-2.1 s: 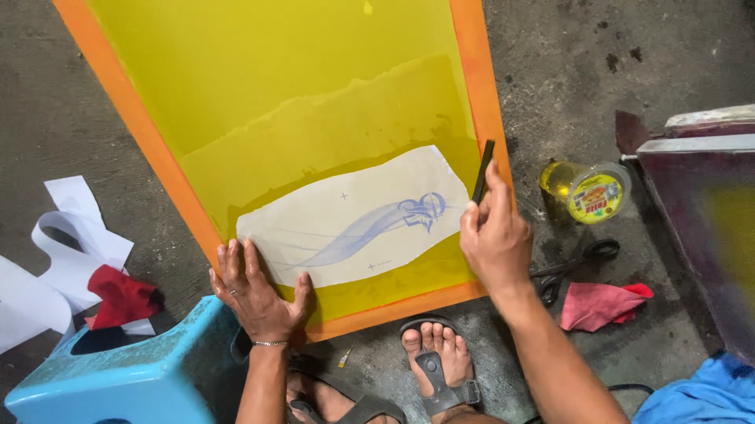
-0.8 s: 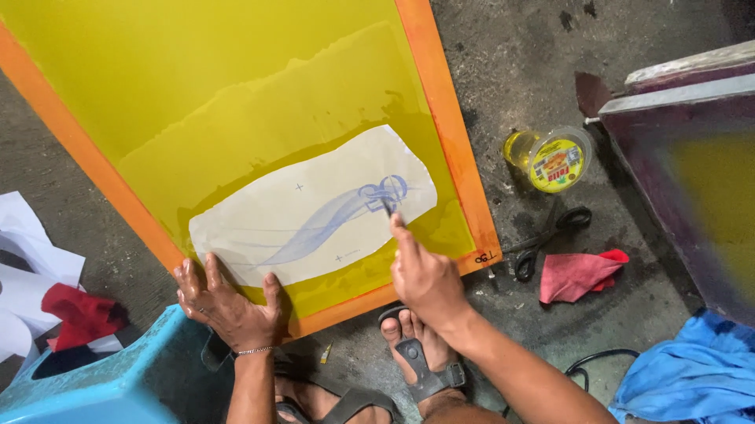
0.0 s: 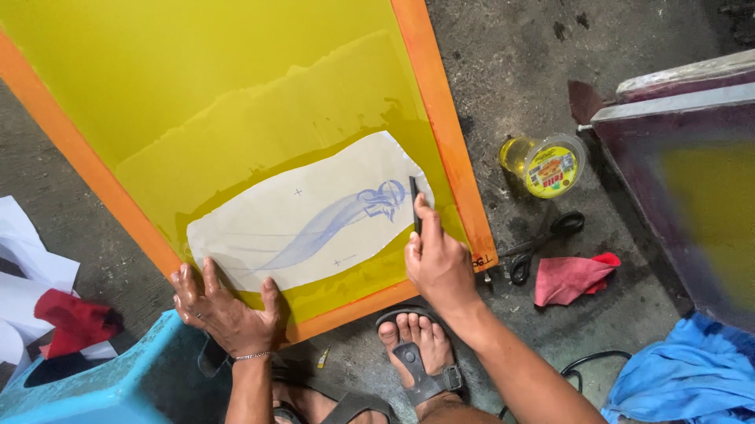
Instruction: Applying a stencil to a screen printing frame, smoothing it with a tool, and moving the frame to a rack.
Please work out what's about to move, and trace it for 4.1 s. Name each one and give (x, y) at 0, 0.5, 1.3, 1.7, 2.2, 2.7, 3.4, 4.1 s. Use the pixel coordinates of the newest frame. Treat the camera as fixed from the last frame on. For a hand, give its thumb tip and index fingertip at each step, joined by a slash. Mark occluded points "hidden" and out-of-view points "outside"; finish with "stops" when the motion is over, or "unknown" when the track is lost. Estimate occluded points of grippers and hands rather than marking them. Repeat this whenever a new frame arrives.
black flat scraper strip: (415, 203) (443, 204) (365, 290) (241, 294) (244, 292) (200, 270) (214, 264) (277, 234)
left hand: (267, 280)/(207, 261) (272, 278)/(209, 261) (253, 300)/(221, 287) (298, 312)/(272, 292) (323, 309)/(315, 291) (308, 312)/(298, 285) (242, 307)/(226, 291) (244, 304)/(211, 289)
right hand: (420, 237)/(419, 202) (441, 235)/(445, 205) (381, 319)/(365, 279) (264, 278)/(246, 284) (256, 269)/(237, 283) (203, 240)/(200, 248) (252, 259)/(221, 262) (312, 257)/(284, 238)

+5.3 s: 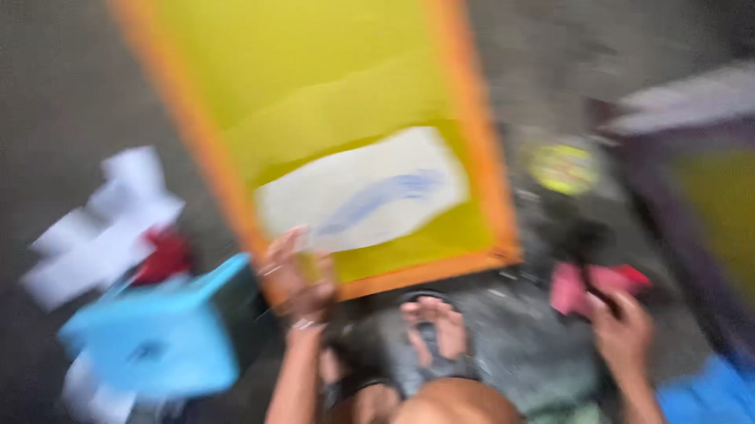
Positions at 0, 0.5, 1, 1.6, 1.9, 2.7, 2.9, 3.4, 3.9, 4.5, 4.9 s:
dark red cloth rag: (164, 256) (177, 239) (10, 349) (220, 230) (264, 224) (243, 251) (262, 257) (364, 253) (477, 227) (228, 201) (306, 145)
left hand: (317, 255)/(300, 230) (191, 235)/(170, 249) outside (240, 242)/(239, 246) (296, 226)/(293, 210) (335, 290)/(298, 293) (323, 301)/(295, 297) (331, 300)/(297, 292) (337, 297)/(302, 292) (316, 251)/(290, 239) (319, 252)/(293, 236)

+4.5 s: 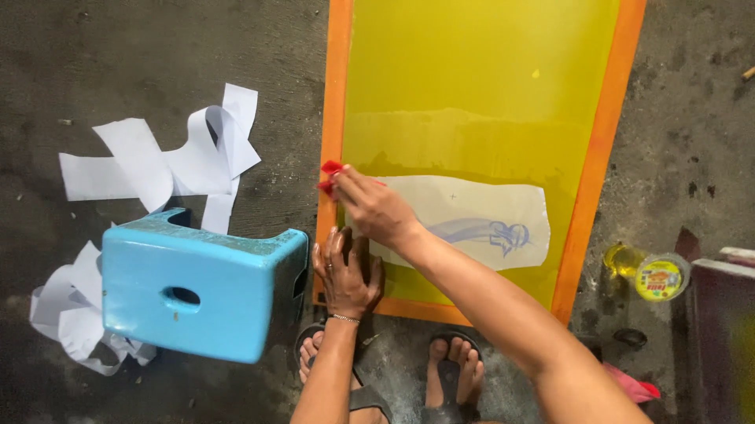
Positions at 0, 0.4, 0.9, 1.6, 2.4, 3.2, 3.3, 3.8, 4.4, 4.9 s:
dark red cloth rag: (332, 178) (433, 160) (562, 182) (552, 308) (527, 299) (473, 284) (474, 287) (482, 281) (559, 298) (582, 225)
right hand: (342, 197)/(333, 186) (444, 183)/(430, 166) (556, 221)/(554, 187) (551, 329)/(542, 310) (531, 316)/(519, 303) (470, 314)/(471, 299) (481, 306)/(477, 303) (471, 301)/(464, 285) (529, 319)/(538, 292) (580, 237)/(572, 222)

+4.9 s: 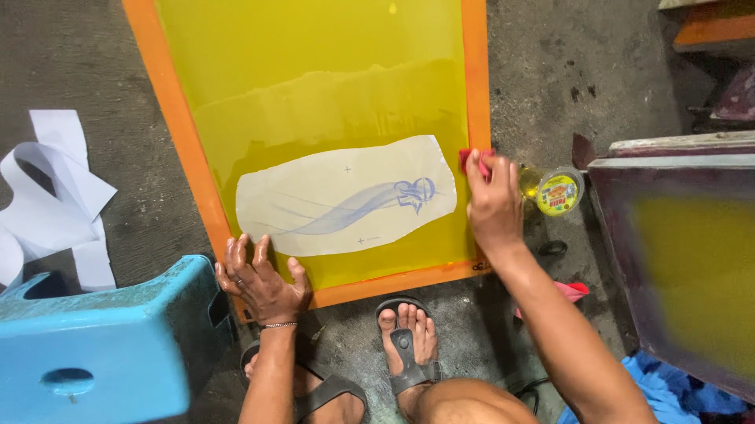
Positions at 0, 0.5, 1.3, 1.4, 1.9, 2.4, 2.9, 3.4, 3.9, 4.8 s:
dark red cloth rag: (477, 163) (226, 154) (371, 109) (406, 105) (478, 185) (427, 257) (383, 274) (420, 316) (484, 357) (484, 357)
left hand: (292, 259)/(266, 237) (288, 260)/(261, 239) (289, 259)/(263, 237) (289, 259)/(264, 237) (290, 259)/(265, 238) (289, 259)/(264, 238) (287, 260)/(265, 238) (283, 262)/(264, 242) (266, 257)/(243, 236) (199, 204)/(210, 220)
right hand: (482, 173)/(471, 160) (227, 163)/(229, 168) (381, 141)/(362, 113) (414, 136)/(394, 107) (482, 213)/(465, 182) (436, 286)/(415, 263) (395, 305)/(374, 287) (441, 324)/(422, 318) (464, 305)/(459, 287) (494, 205)/(494, 204)

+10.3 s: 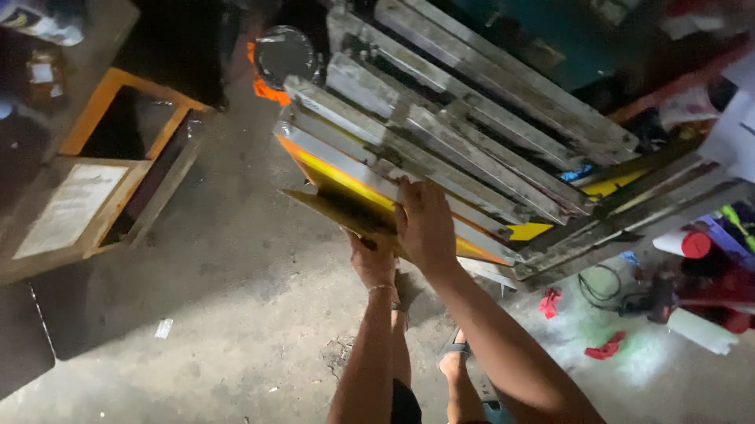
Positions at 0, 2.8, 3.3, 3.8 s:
orange-framed yellow screen with paper stencil: (366, 188) (425, 324) stops
thin dark brown board: (339, 216) hidden outside outside
purple-framed screen with yellow patch: (625, 241) outside outside (410, 392)
left hand: (375, 236)/(349, 224) outside outside outside
right hand: (397, 204)/(403, 184) outside outside (469, 332)/(475, 324)

